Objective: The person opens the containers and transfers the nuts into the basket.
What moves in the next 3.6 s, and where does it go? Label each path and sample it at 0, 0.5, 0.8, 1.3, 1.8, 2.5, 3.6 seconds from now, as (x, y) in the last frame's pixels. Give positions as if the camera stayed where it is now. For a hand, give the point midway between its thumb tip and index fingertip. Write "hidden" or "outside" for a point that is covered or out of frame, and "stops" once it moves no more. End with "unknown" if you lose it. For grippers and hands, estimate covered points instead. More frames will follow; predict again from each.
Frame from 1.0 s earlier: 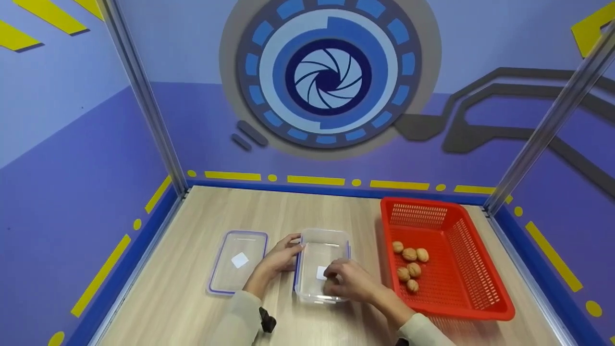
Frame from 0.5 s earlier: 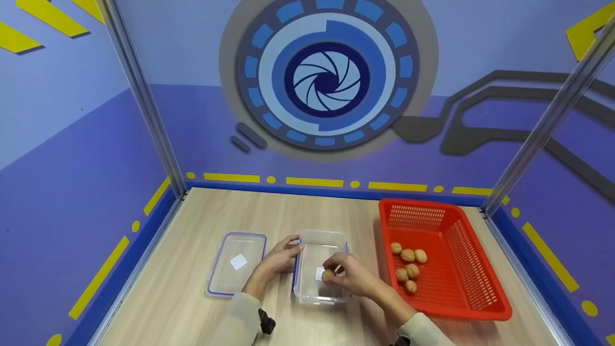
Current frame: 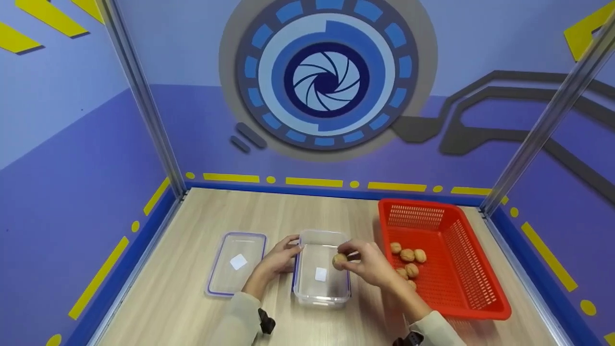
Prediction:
walnut: (339, 260) (357, 245) (371, 235) (392, 235) (399, 241) (399, 244) hidden
right hand: (339, 260) (359, 244) (372, 234) (395, 233) (403, 238) stops

